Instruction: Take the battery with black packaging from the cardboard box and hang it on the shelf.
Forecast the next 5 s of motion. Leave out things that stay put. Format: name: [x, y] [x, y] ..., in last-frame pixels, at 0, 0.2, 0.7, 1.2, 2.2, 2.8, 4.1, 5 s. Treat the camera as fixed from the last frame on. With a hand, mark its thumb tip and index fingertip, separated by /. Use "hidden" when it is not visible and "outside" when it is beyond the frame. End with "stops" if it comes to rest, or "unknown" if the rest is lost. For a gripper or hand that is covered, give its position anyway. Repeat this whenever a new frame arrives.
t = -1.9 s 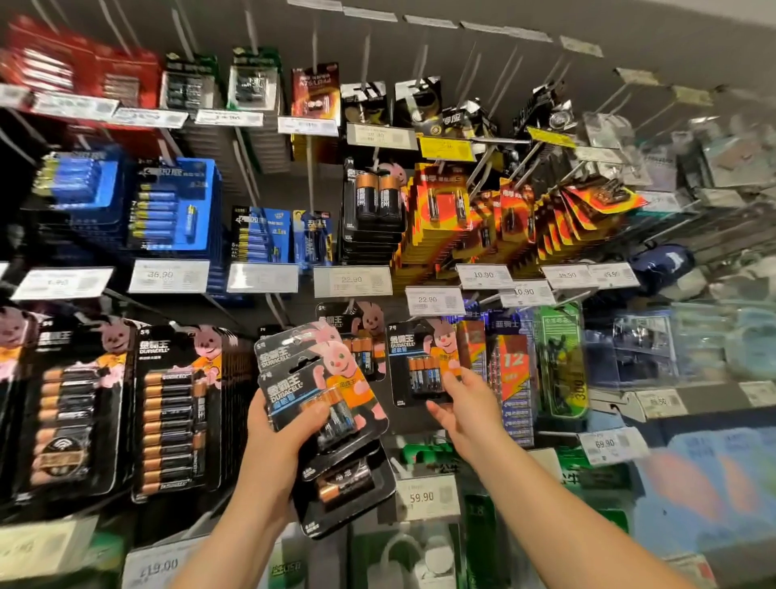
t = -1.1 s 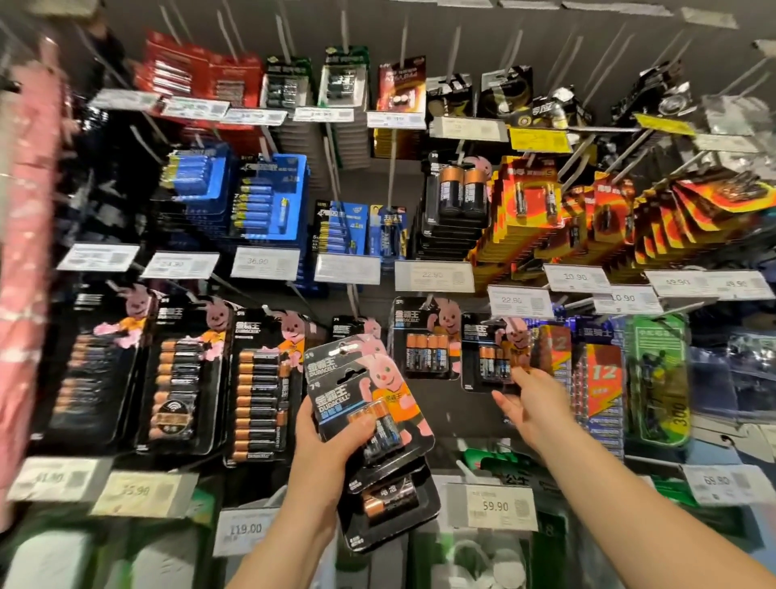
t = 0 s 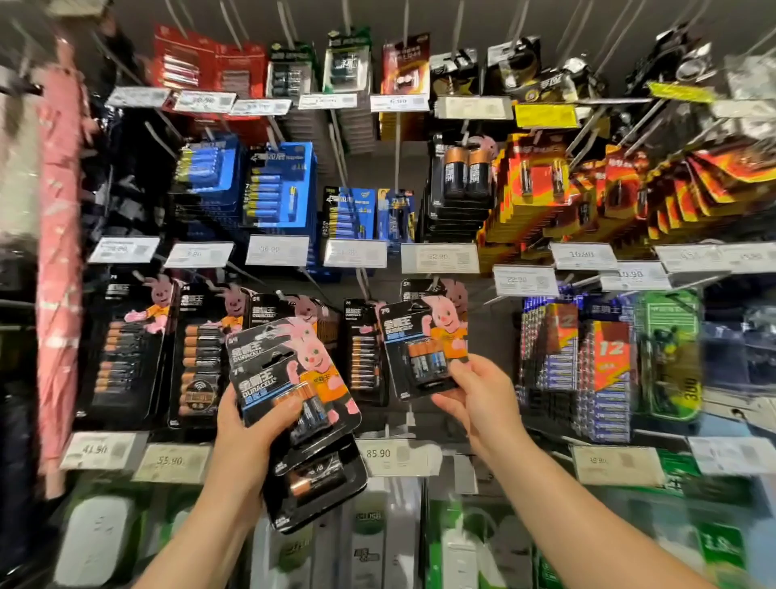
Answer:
small black Duracell battery pack: [422, 346] [484, 336] [504, 332] [503, 332] hidden hidden hidden hidden
small black Duracell battery pack: [295, 401] [308, 395] [375, 391] [423, 394] [517, 343] [508, 332] hidden hidden
small black Duracell battery pack: hidden hidden hidden hidden [435, 411] [407, 404] [516, 359] [502, 331]
large black Duracell battery pack: [313, 471] [329, 470] [399, 462] [447, 469] [465, 477] [431, 469] [444, 459] [425, 438]
left hand: [315, 406]/[276, 370] [322, 403]/[295, 366] [392, 399]/[357, 363] [433, 401]/[396, 368] [458, 412]/[430, 383] [422, 404]/[399, 380] [452, 435]/[410, 397] [439, 427]/[401, 391]
right hand: [452, 364]/[439, 368] [506, 359]/[497, 356] [524, 351]/[530, 347] [436, 392]/[449, 382] [537, 354]/[535, 357] [524, 336]/[522, 342] [536, 371]/[533, 373] [516, 382]/[513, 383]

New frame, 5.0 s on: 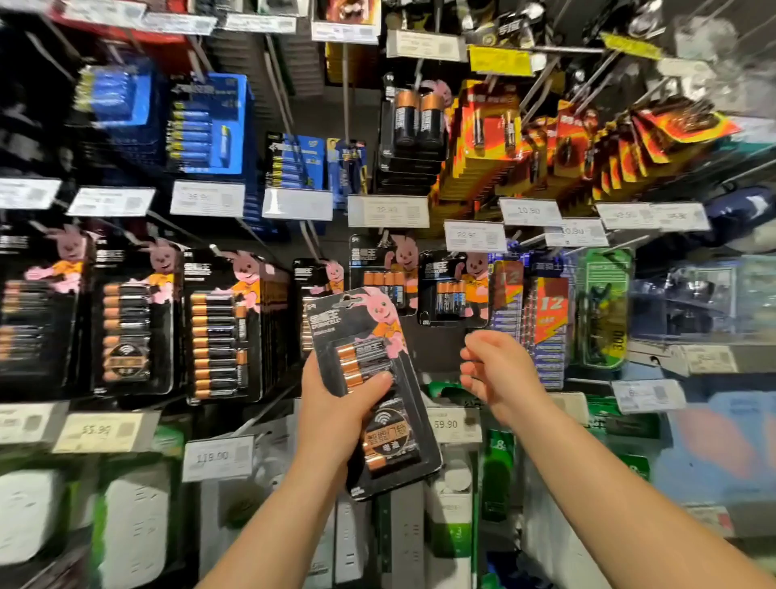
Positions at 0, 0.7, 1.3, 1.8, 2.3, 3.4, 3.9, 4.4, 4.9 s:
large black Duracell battery pack: [371, 391] [245, 473] [15, 337] [52, 315] [80, 318] [76, 257] hidden hidden hidden
large black Duracell battery pack: hidden hidden [14, 349] [11, 384] outside [35, 367] [119, 311] [128, 317] [141, 317]
left hand: [387, 380]/[351, 347] [293, 454]/[258, 406] [42, 346]/[55, 328] outside/[5, 331] outside [33, 343]/[17, 323] outside outside outside
right hand: [464, 336]/[462, 337] [307, 426]/[313, 448] [130, 318]/[119, 340] [144, 298]/[136, 315] [133, 302]/[170, 283] [54, 372]/[64, 358] [127, 305]/[140, 291] [137, 310]/[152, 299] [150, 312]/[169, 300]

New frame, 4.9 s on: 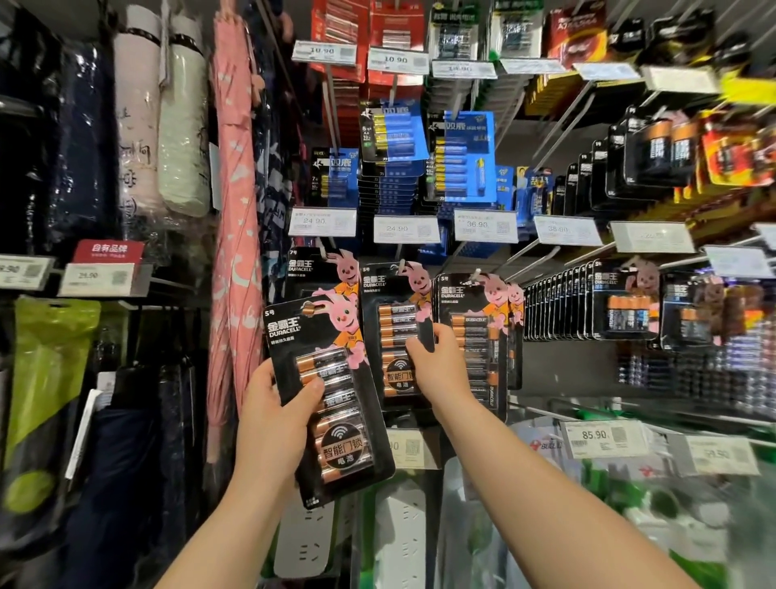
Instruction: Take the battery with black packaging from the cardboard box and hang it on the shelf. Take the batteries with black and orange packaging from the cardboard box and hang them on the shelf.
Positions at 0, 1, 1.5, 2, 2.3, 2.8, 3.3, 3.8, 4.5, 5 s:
large black Duracell battery pack: [329, 398] [402, 337] [397, 338] [406, 337] [425, 336] hidden hidden hidden hidden hidden
left hand: [321, 379]/[312, 355] [353, 361]/[346, 339] [342, 367]/[344, 356] [377, 377]/[380, 366] [429, 390]/[429, 378] outside outside outside outside outside
right hand: [412, 333]/[419, 322] [408, 334]/[409, 327] [403, 342]/[400, 350] [407, 341]/[411, 354] [455, 378]/[462, 370] outside outside outside outside outside

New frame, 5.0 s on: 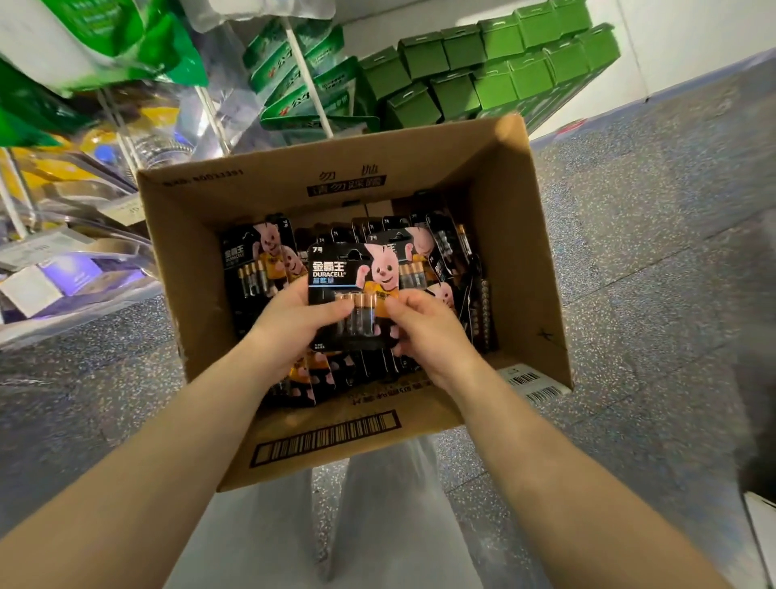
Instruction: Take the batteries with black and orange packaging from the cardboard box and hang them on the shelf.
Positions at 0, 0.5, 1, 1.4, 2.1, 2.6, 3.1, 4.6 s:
small black Duracell battery pack: [353, 295] [335, 306] [342, 292] [285, 286] [246, 287] hidden hidden hidden
small black Duracell battery pack: hidden [424, 330] [390, 319] [329, 314] [296, 308] [304, 297] hidden hidden
small black Duracell battery pack: [409, 253] [409, 253] [409, 253] [409, 253] [386, 271] [362, 281] [346, 289] [303, 293]
small black Duracell battery pack: hidden hidden hidden hidden hidden [414, 263] [414, 263] [408, 285]
left hand: [352, 303]/[350, 280] [337, 313]/[330, 286] [373, 284]/[360, 278] [338, 318]/[322, 290] [300, 310]/[285, 291] [319, 290]/[305, 268] [334, 294]/[327, 273] [312, 298]/[290, 268]
right hand: [383, 302]/[376, 309] [422, 298]/[425, 290] [398, 271]/[405, 270] [437, 267]/[427, 270] [385, 295]/[417, 274] [368, 311]/[395, 263] [413, 277]/[376, 281] [432, 291]/[437, 278]

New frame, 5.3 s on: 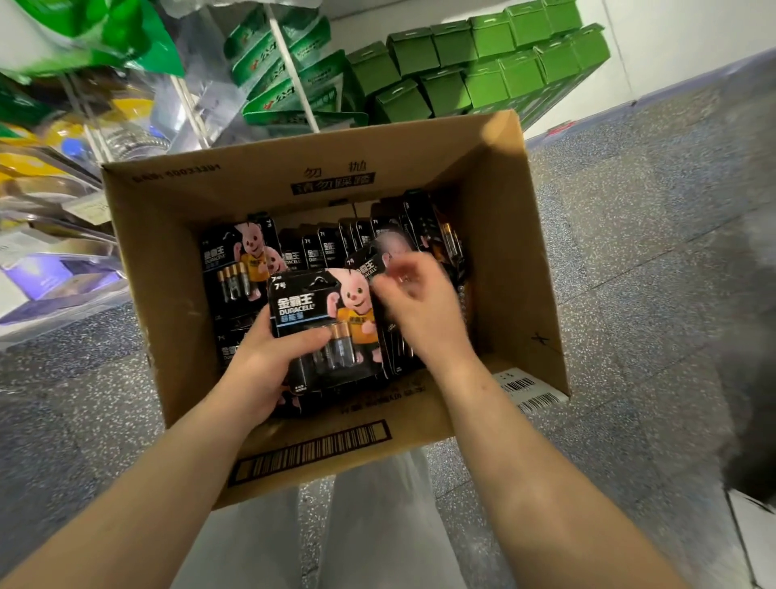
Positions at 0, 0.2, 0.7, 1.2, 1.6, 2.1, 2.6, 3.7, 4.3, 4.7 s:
small black Duracell battery pack: [327, 328] [316, 324] [292, 321] [292, 317] [292, 312] [280, 300] [256, 294] hidden hidden hidden
orange Nanfu battery pack: hidden hidden [402, 248] [402, 242] [420, 235] [337, 288] [309, 300] hidden hidden hidden
left hand: [337, 339]/[315, 297] [320, 332]/[307, 294] [293, 330]/[277, 287] [308, 323]/[277, 286] [301, 314]/[276, 279] [325, 295]/[288, 271] [320, 296]/[272, 273] unknown
right hand: [375, 277]/[382, 264] [430, 237]/[453, 224] [406, 261]/[408, 245] [409, 236]/[447, 232] [423, 235]/[443, 225] [344, 278]/[355, 270] [379, 261]/[329, 281] unknown

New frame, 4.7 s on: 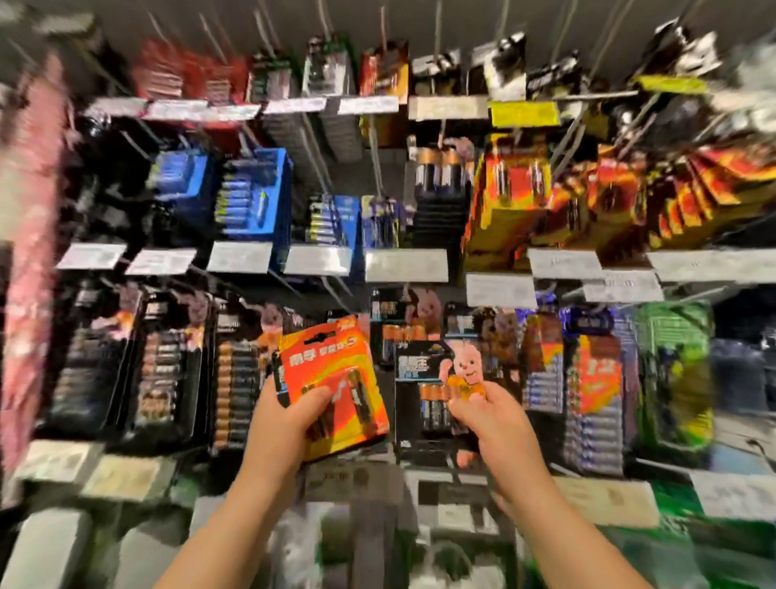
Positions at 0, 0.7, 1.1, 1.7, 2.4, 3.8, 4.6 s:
small black Duracell battery pack: [369, 453] [351, 369] [356, 380] [375, 372] [484, 228] [458, 188] [454, 231]
orange Nanfu battery pack: [333, 387] [392, 381] [402, 389] [420, 379] [564, 174] [532, 163] [528, 164]
small black Duracell battery pack: [439, 392] [494, 342] [482, 348] [483, 339] stops
left hand: [341, 392]/[328, 365] [393, 380]/[387, 364] [400, 385]/[395, 375] [425, 373]/[415, 358] [490, 199]/[468, 205] [463, 154]/[447, 159] [465, 196]/[448, 204]
right hand: [450, 402]/[446, 395] [505, 337]/[508, 342] [500, 347]/[510, 365] [441, 378]/[455, 377] [585, 181]/[586, 201] [545, 155]/[559, 165] [475, 234]/[493, 227]

